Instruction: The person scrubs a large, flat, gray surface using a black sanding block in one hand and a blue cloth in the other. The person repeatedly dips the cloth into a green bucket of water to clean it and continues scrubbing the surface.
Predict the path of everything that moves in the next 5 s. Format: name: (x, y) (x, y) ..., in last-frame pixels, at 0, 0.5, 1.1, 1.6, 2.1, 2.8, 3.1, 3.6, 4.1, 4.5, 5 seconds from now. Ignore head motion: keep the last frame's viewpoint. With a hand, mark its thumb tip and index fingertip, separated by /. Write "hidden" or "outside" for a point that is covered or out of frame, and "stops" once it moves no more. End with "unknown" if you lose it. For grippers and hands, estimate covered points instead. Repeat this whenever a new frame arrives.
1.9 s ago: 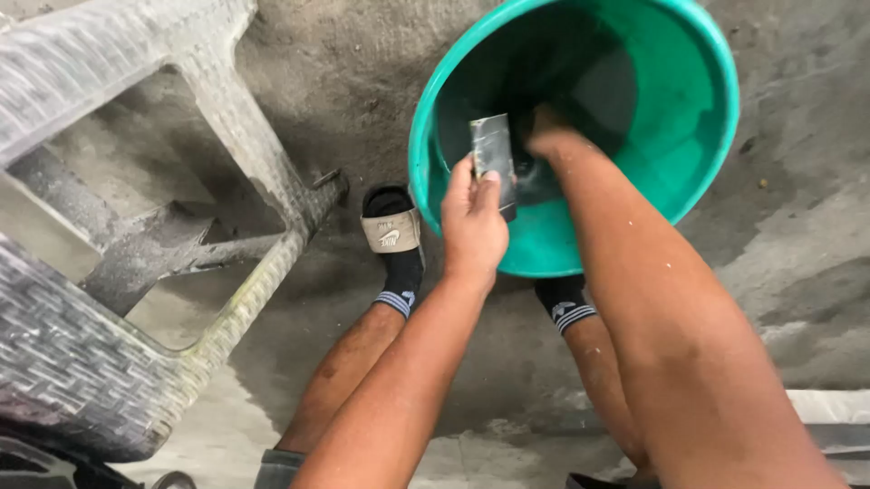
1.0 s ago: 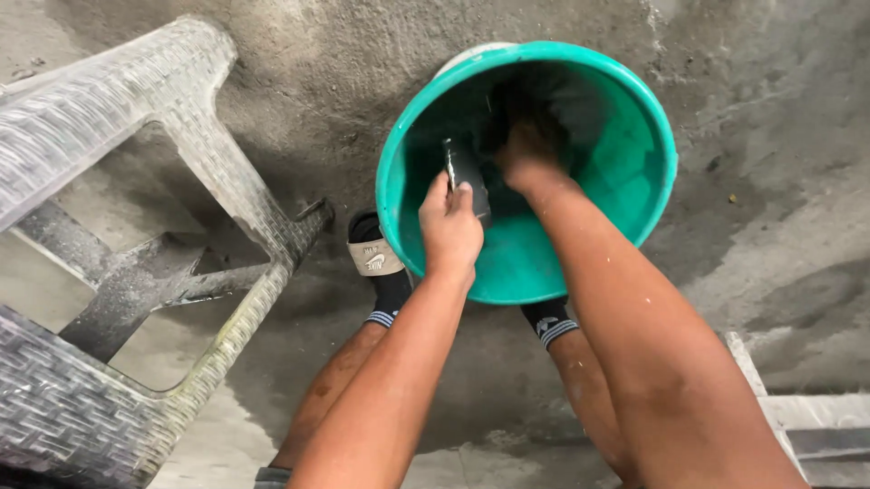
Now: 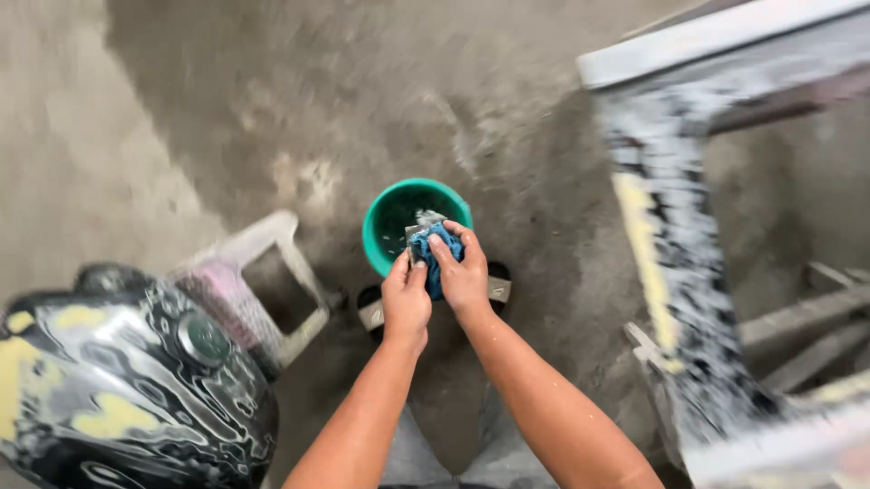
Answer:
black sanding block: (420, 236) (779, 322) (751, 458) (781, 481) (866, 452) outside outside outside outside (868, 446) outside
blue cloth: (439, 253) (832, 381) outside outside outside outside outside outside outside outside outside
left hand: (423, 262)/(422, 243) (772, 361)/(787, 335) (755, 461)/(755, 447) (788, 488)/(786, 476) outside/(868, 434) outside outside outside outside outside/(866, 425) outside
right hand: (438, 239)/(445, 224) (856, 376)/outside outside/(797, 487) outside outside outside outside outside outside outside outside

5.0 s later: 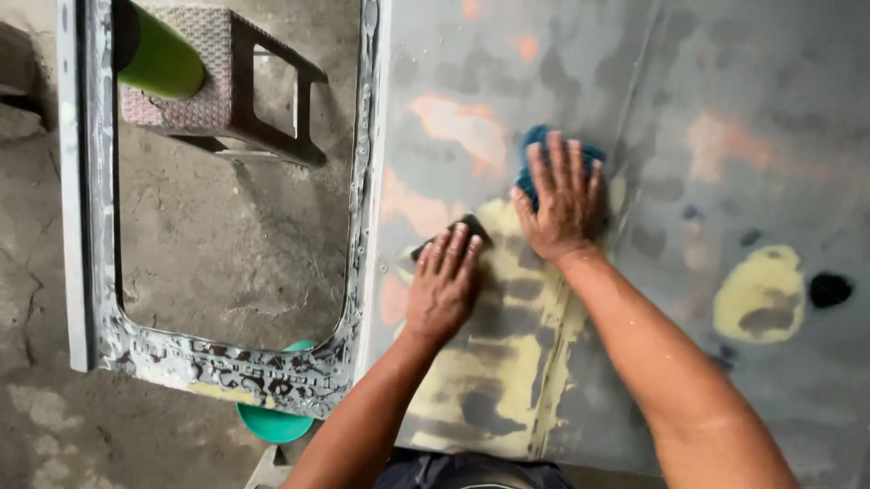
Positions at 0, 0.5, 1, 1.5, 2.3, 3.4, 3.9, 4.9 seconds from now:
black sanding block: (451, 242) (410, 133) (454, 152) (484, 214) (458, 171) (416, 99) (444, 161) (513, 183)
blue cloth: (557, 163) (579, 156) (578, 156) (576, 155) (564, 160) (577, 158) (579, 158) (590, 155)
left hand: (469, 276)/(472, 237) (457, 173)/(428, 127) (487, 194)/(469, 143) (501, 278)/(507, 224) (489, 207)/(464, 155) (467, 129)/(435, 88) (479, 208)/(462, 160) (531, 237)/(542, 189)
right hand: (525, 187)/(553, 143) (540, 174)/(572, 136) (540, 175)/(570, 136) (540, 174)/(569, 136) (532, 180)/(549, 139) (540, 175)/(564, 139) (538, 174)/(564, 140) (553, 167)/(585, 134)

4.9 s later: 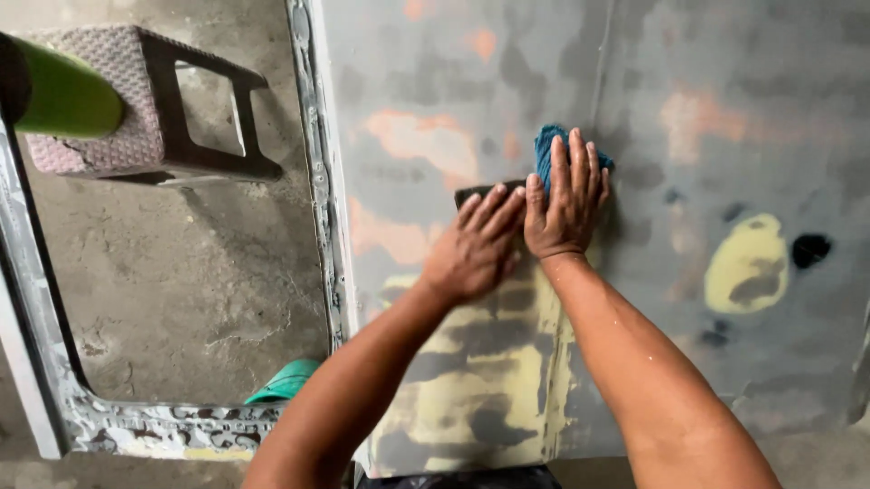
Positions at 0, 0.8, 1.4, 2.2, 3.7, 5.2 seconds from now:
black sanding block: (492, 198) (393, 183) (468, 258) (462, 249) (415, 145) (380, 290)
blue cloth: (568, 160) (561, 165) (562, 166) (559, 165) (559, 164) (388, 213)
left hand: (519, 254)/(523, 201) (451, 214)/(411, 170) (497, 320)/(487, 271) (486, 295)/(467, 238) (450, 187)/(430, 138) (430, 331)/(405, 285)
right hand: (532, 178)/(560, 138) (518, 185)/(546, 141) (519, 187)/(546, 142) (518, 187)/(544, 141) (517, 187)/(545, 141) (380, 253)/(362, 225)

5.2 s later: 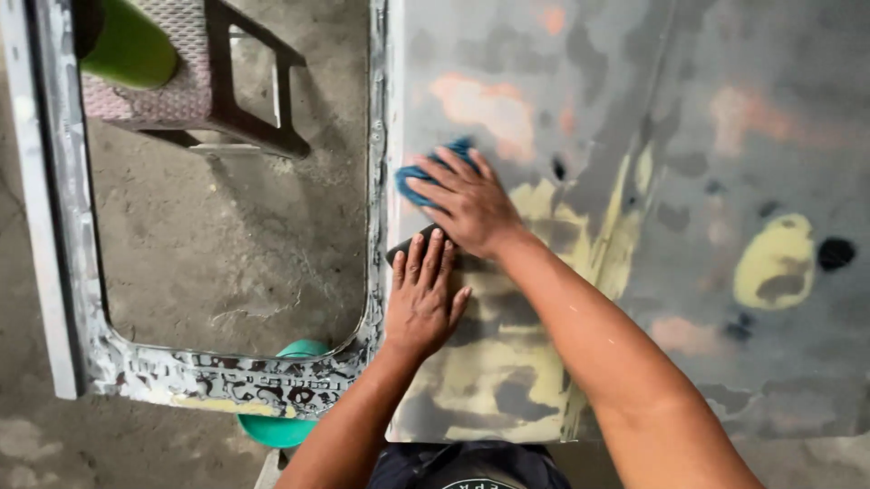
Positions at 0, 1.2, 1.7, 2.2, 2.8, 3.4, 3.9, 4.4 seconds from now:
black sanding block: (421, 247) (534, 265) (597, 170) (611, 154) (608, 159) (605, 118) (597, 161) (592, 222)
blue cloth: (436, 173) (679, 167) (700, 143) (704, 157) (716, 199) stops
left hand: (467, 291)/(446, 244) (570, 315)/(558, 265) (641, 220)/(622, 166) (653, 203)/(635, 147) (657, 209)/(638, 154) (647, 165)/(630, 109) (639, 210)/(624, 154) (631, 275)/(618, 222)
right hand: (425, 211)/(410, 182) (635, 194)/(658, 147) (660, 171)/(679, 123) (661, 185)/(684, 139) (674, 224)/(697, 179) stops

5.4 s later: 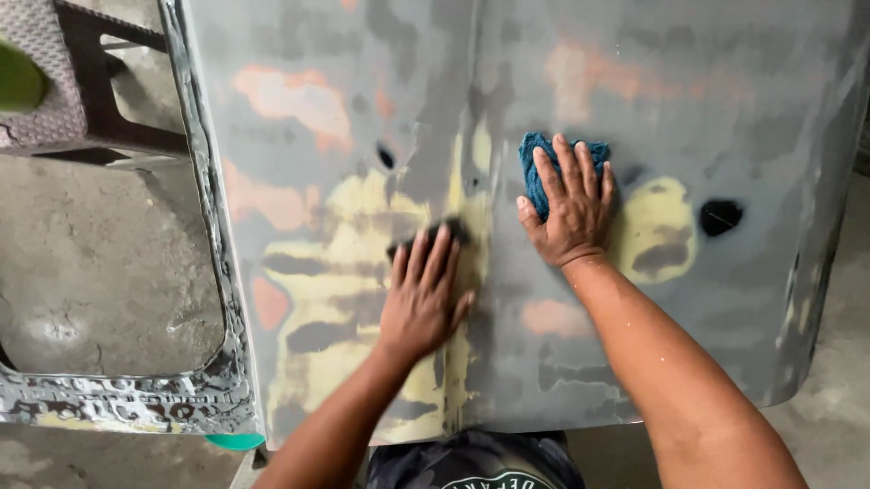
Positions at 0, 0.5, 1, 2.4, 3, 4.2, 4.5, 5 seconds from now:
black sanding block: (428, 242) (426, 148) (416, 100) (415, 185) (421, 137) (466, 119) (464, 248) (477, 259)
left hand: (474, 299)/(455, 243) (483, 200)/(454, 140) (474, 157)/(439, 101) (470, 237)/(440, 179) (477, 187)/(441, 129) (518, 176)/(496, 114) (495, 306)/(490, 254) (512, 320)/(503, 264)

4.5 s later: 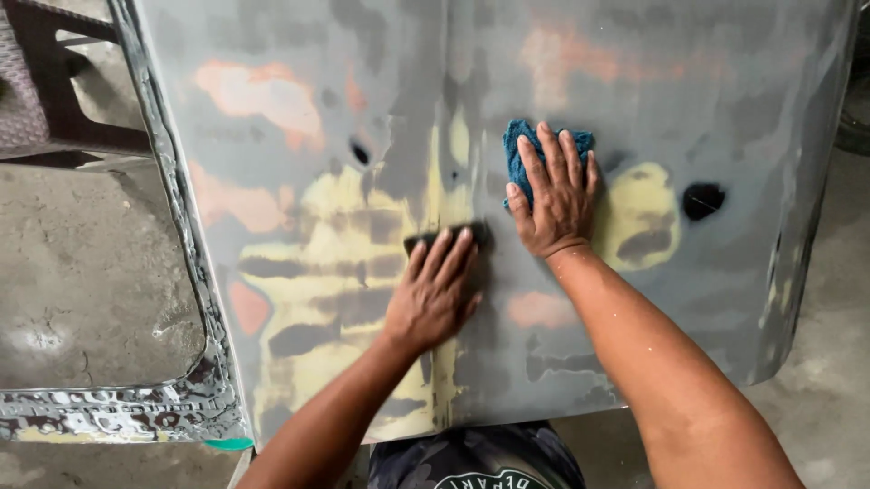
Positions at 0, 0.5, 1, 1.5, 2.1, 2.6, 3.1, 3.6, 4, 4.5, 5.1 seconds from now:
black sanding block: (446, 242) (460, 253) (484, 187) (483, 309) (530, 192) (546, 143) (519, 112) (522, 134) (547, 176) (571, 192) (532, 141)
blue cloth: (545, 158) (547, 158) (561, 162) (498, 192) (623, 204) (687, 161) (684, 152) (686, 161) stops
left hand: (479, 300)/(472, 247) (497, 313)/(486, 256) (535, 239)/(513, 182) (530, 346)/(504, 303) (577, 245)/(553, 192) (592, 185)/(570, 133) (570, 150)/(541, 100) (577, 182)/(552, 135) (573, 228)/(576, 176) (603, 248)/(596, 194) (578, 184)/(559, 130)
right hand: (512, 187)/(524, 137) (517, 190)/(526, 140) (544, 204)/(536, 157) (493, 238)/(473, 197) (604, 253)/(589, 209) (650, 181)/(676, 134) (646, 183)/(673, 136) stops

